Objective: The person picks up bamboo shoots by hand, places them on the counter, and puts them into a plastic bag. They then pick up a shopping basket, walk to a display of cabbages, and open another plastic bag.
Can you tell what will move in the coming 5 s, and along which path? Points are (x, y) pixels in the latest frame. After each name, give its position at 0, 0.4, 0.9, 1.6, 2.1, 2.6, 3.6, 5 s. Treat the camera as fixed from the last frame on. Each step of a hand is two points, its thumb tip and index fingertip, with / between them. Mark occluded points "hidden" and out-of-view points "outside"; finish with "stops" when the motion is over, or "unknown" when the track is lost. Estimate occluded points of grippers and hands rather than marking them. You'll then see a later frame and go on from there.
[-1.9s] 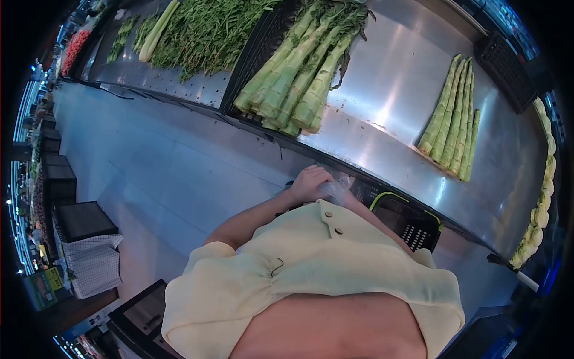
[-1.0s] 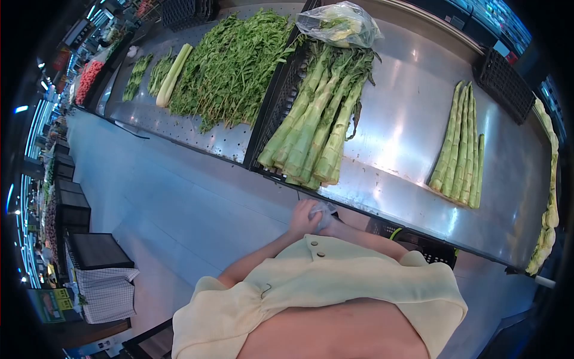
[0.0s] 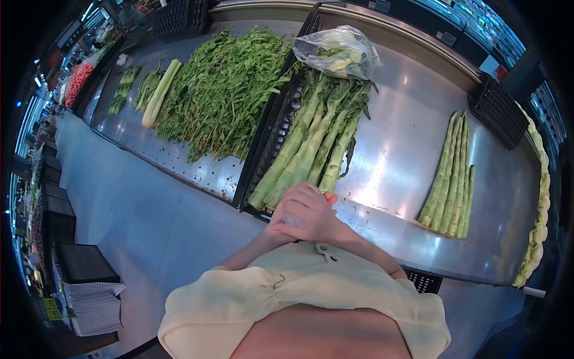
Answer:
small crumpled clear plastic bag: (294, 220) hidden hidden hidden hidden hidden hidden (292, 102)
left hand: (301, 192)/(319, 190) (299, 190)/(309, 189) (310, 186)/(321, 188) (313, 194)/(324, 192) (320, 190)/(327, 192) (323, 195)/(329, 201) (310, 214)/(316, 212) (292, 120)/(293, 110)
right hand: (281, 218)/(288, 209) (275, 214)/(281, 206) (289, 205)/(295, 202) (298, 210)/(298, 199) (299, 218)/(299, 210) (323, 213)/(317, 209) (289, 230)/(275, 224) (298, 107)/(297, 103)

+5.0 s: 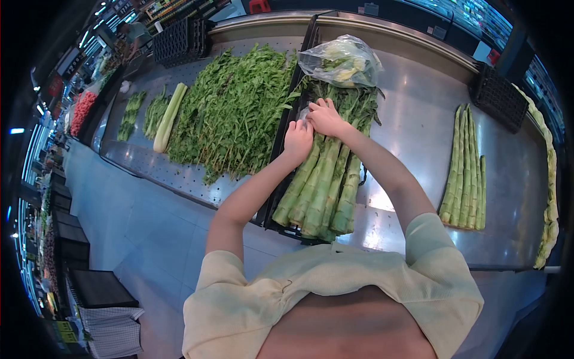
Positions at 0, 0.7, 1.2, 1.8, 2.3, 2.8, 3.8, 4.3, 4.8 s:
left hand: (307, 134)/(307, 123) (287, 211)/(290, 208) (324, 271)/(315, 274) (344, 317)/(338, 311) (377, 334)/(372, 329) (393, 281)/(390, 281) outside (418, 317)/(418, 315) (464, 315)/(462, 316)
right hand: (311, 120)/(310, 117) (420, 180)/(417, 194) (326, 273)/(325, 280) (347, 319)/(349, 314) (355, 347)/(353, 347) (379, 345)/(376, 346) outside outside outside

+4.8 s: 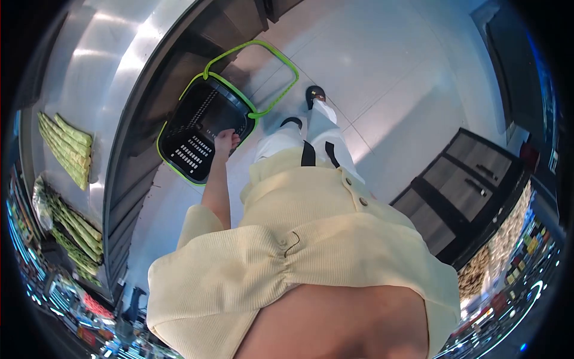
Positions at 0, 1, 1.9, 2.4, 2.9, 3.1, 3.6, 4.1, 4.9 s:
black shopping basket with green handle: (205, 128) (205, 128) (209, 131) (214, 135) (216, 145) (218, 148) (248, 148) (263, 136) (254, 88)
left hand: (233, 131)/(236, 133) (263, 96)/(262, 96) (278, 119)/(276, 120) (295, 127)/(288, 128) (303, 152)/(295, 150) (311, 153)/(305, 150) (336, 142)/(333, 140) (354, 125)/(348, 133) outside/(393, 11)
right hand: (358, 185)/(357, 187) (311, 57)/(314, 57) (322, 55)/(328, 51) (332, 66)/(340, 58) (367, 79)/(367, 78) (388, 84)/(388, 83) (402, 121)/(396, 110) (428, 146)/(412, 131) outside

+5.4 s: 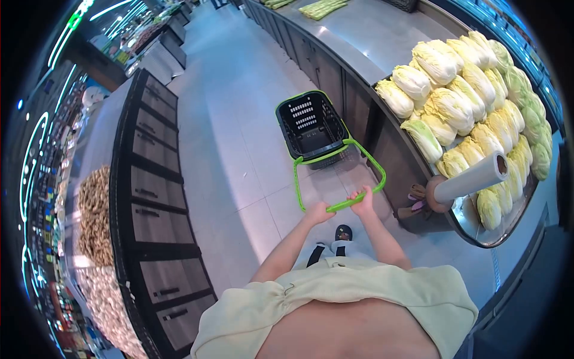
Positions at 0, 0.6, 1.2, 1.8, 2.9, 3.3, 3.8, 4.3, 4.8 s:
black shopping basket with green handle: (312, 127) (331, 189) (361, 247) (394, 330) (447, 344) (466, 327) (487, 302) (510, 267) (521, 237)
left hand: (335, 214)/(329, 212) (357, 307)/(353, 304) (388, 348)/(383, 345) outside (488, 357)/(484, 357) (514, 321)/(511, 320) (531, 286)/(528, 286) (546, 244)/(544, 247) (551, 211)/(550, 215)
right hand: (364, 186)/(361, 192) (384, 282)/(384, 286) (412, 324)/(411, 329) outside (493, 346)/(492, 346) (517, 313)/(515, 313) (533, 281)/(531, 281) (546, 240)/(544, 239) (550, 207)/(547, 206)

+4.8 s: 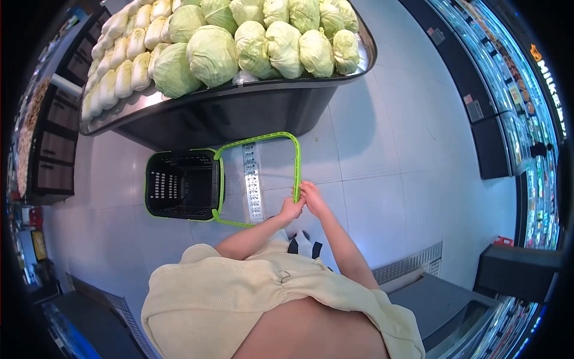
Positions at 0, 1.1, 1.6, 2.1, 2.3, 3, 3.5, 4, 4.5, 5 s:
clear plastic produce bag: (245, 78) (245, 78) (245, 78) (249, 72) (249, 73) (277, 78) (324, 97) (368, 76) (415, 87) (435, 84)
left hand: (305, 197)/(303, 205) (308, 190)/(303, 199) (249, 79)/(239, 81) (240, 74)/(239, 78) (240, 78)/(238, 83) (314, 91)/(310, 91) (326, 110)/(317, 109) (349, 71)/(344, 72) (403, 68)/(400, 66) (424, 55)/(421, 54)
right hand: (300, 185)/(298, 183) (321, 162)/(320, 166) (297, 91)/(292, 97) (308, 74)/(300, 79) (307, 69)/(300, 75) (274, 72)/(266, 84) (321, 81)/(314, 86) (377, 64)/(371, 65) (427, 86)/(423, 89) (444, 91)/(436, 93)

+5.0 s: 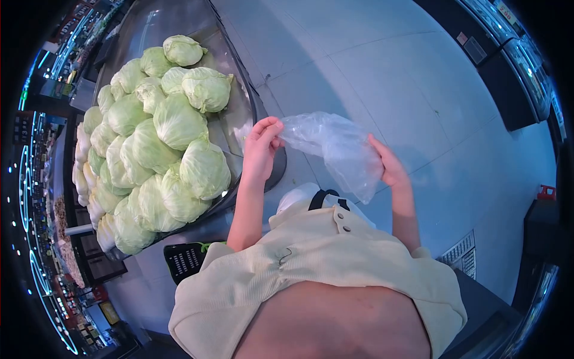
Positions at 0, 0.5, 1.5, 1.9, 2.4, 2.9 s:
clear plastic produce bag: (336, 149) (332, 66) (282, 0) (260, 4) outside (216, 10)
left hand: (279, 123)/(278, 121) (328, 68)/(327, 68) outside (230, 5)/(227, 8) (241, 10)/(235, 8) (214, 19)/(204, 16)
right hand: (371, 136)/(359, 142) (358, 72)/(346, 73) outside outside outside outside

